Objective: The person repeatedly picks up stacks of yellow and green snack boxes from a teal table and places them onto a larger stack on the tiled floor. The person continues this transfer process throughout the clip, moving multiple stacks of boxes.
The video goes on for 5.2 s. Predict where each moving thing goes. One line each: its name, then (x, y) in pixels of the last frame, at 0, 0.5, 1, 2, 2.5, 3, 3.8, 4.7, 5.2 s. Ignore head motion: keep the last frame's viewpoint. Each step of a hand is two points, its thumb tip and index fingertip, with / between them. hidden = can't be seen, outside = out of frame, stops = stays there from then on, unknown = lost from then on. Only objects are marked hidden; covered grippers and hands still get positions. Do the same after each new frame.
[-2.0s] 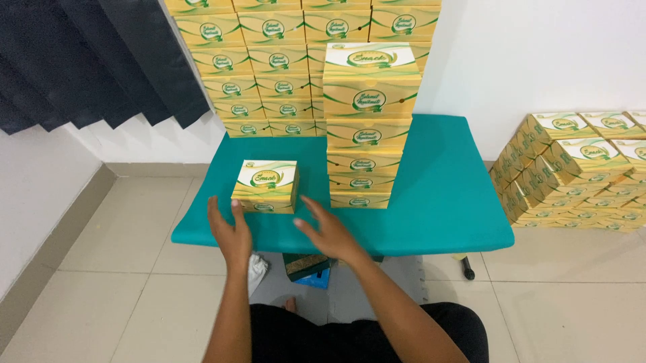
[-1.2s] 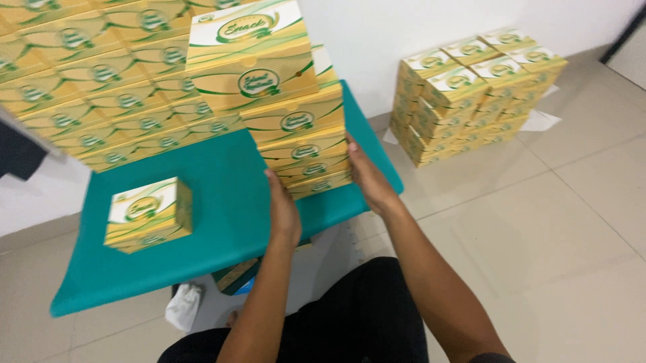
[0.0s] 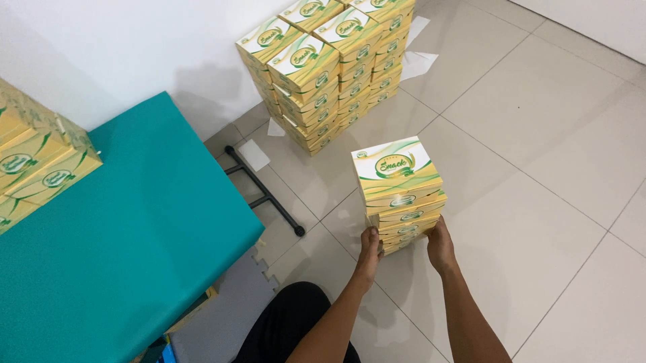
stack of five yellow snack boxes: (399, 194) (418, 194) (426, 197) (423, 202) (423, 203) (428, 163) (431, 84) (428, 74) (409, 88)
left hand: (373, 226)/(372, 224) (366, 214)/(350, 199) (404, 225)/(383, 199) (380, 231)/(382, 229) (368, 240)/(378, 239) (391, 278)/(381, 250) (396, 272)/(378, 241) (382, 257)/(380, 242) (397, 272)/(381, 239)
right hand: (433, 215)/(422, 202) (483, 220)/(474, 201) (479, 204)/(462, 179) (481, 221)/(451, 204) (430, 253)/(421, 249) (423, 195)/(415, 192) (424, 112)/(416, 117) (414, 83)/(425, 93) (409, 100)/(418, 98)

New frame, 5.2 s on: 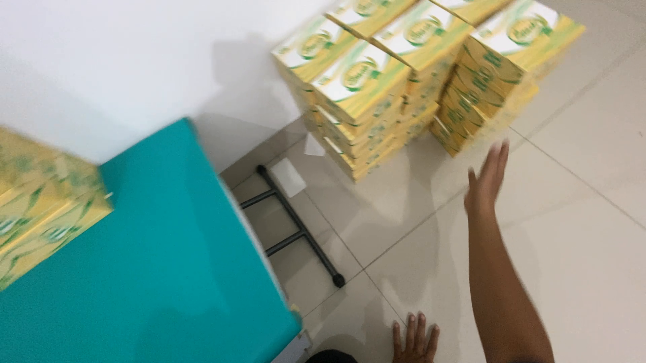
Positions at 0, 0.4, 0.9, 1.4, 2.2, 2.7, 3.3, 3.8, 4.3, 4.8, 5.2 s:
single yellow snack box: hidden outside outside outside (128, 310) (128, 310) (128, 310) (128, 310) (128, 310) outside outside
left hand: (452, 362)/(436, 325) outside/(417, 332) outside outside outside outside unknown
right hand: (498, 147)/(507, 140) (463, 315)/(466, 294) outside outside outside unknown

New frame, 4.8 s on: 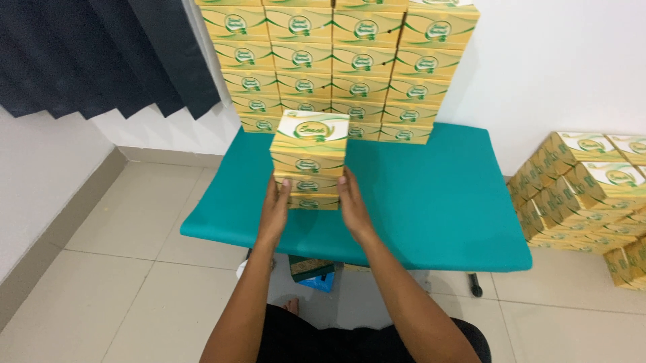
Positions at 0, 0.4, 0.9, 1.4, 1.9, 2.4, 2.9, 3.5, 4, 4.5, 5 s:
single yellow snack box: (313, 202) (293, 200) (293, 200) (293, 200) (293, 200) (293, 200) (293, 200) (308, 207) (488, 242) (623, 345) outside
pair of yellow snack boxes: (310, 153) (261, 128) (261, 128) (261, 128) (261, 128) (261, 128) (261, 128) (298, 183) (541, 220) outside outside
pair of yellow snack boxes: outside outside outside outside outside (255, 99) (263, 100) (288, 97) (533, 129) outside outside
left hand: (288, 176)/(275, 164) (221, 156)/(212, 149) outside outside outside (203, 116)/(212, 110) (187, 137)/(207, 139) (258, 137)/(286, 151) (494, 173)/(494, 189) (604, 288)/(601, 294) (610, 344)/(591, 342)
right hand: (340, 174)/(345, 168) (336, 154)/(346, 142) outside outside outside (292, 115)/(299, 94) (336, 126)/(339, 125) (337, 155)/(335, 155) (602, 197)/(549, 192) outside outside

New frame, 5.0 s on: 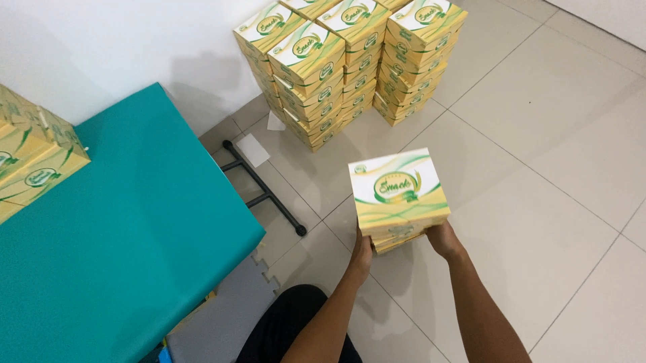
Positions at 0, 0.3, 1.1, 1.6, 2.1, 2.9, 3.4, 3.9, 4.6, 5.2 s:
single yellow snack box: (399, 245) (400, 245) (398, 196) (385, 147) (378, 131) (373, 122) (373, 122) hidden hidden hidden
pair of yellow snack boxes: (400, 236) (402, 238) (402, 185) (387, 128) (380, 112) (375, 97) (375, 97) hidden hidden hidden
pair of yellow snack boxes: (399, 192) (413, 198) (407, 148) (394, 84) (390, 64) (389, 50) stops
left hand: (370, 222)/(371, 218) (374, 222)/(360, 215) (358, 157)/(348, 154) (389, 259)/(377, 234) (389, 276)/(378, 241) (390, 277)/(379, 241) (384, 282)/(377, 246) (49, 311)/(66, 281) outside outside
right hand: (445, 186)/(437, 180) (454, 192)/(450, 192) (418, 186)/(420, 181) (405, 126)/(403, 126) (400, 109)/(403, 116) (428, 54)/(445, 49) (386, 142)/(402, 123) (167, 197)/(171, 167) outside/(11, 142) outside/(23, 137)

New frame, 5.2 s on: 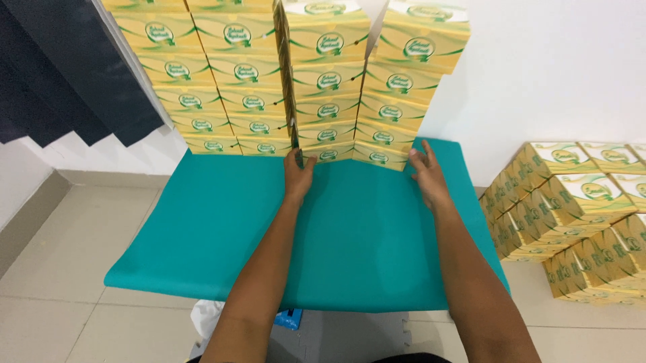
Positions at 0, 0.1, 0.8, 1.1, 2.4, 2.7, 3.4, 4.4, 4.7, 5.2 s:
stack of five yellow snack boxes: (402, 86) (403, 85) (406, 89) (411, 92) (634, 219) outside outside (634, 282) (633, 279) outside
stack of five yellow snack boxes: (326, 83) (326, 80) (322, 85) (318, 148) stops
left hand: (316, 156)/(299, 149) (318, 153)/(297, 145) (313, 152)/(301, 143) (352, 156)/(337, 150) (543, 264)/(509, 243) outside/(608, 306) outside/(557, 362) (584, 292)/(553, 294) (576, 287)/(550, 291) (618, 273)/(577, 264)
right hand: (409, 146)/(423, 142) (401, 155)/(423, 141) (401, 160)/(420, 145) (419, 162)/(426, 150) outside/(632, 247) outside outside outside/(641, 312) (620, 329)/(598, 333) (622, 308)/(599, 309)

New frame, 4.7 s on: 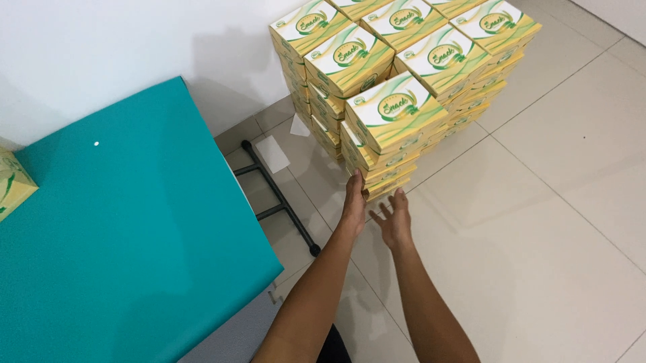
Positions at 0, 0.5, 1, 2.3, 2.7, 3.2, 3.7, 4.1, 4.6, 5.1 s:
stack of five yellow snack boxes: (392, 131) (390, 117) (383, 111) hidden hidden (373, 133) stops
stack of five yellow snack boxes: (14, 184) (14, 184) (14, 184) (14, 184) outside (86, 113) (320, 95) (432, 145) (426, 223) (445, 230)
left hand: (357, 169)/(355, 176) (357, 146)/(343, 147) (348, 138)/(339, 140) outside outside outside (154, 345)/(196, 263) (373, 288)/(359, 247) (415, 308)/(397, 281) (419, 314)/(394, 281)
right hand: (402, 187)/(400, 193) (394, 168)/(391, 171) (401, 124)/(416, 122) outside outside outside outside/(325, 251) (544, 318)/(485, 245) (509, 297)/(473, 270) (505, 295)/(490, 277)

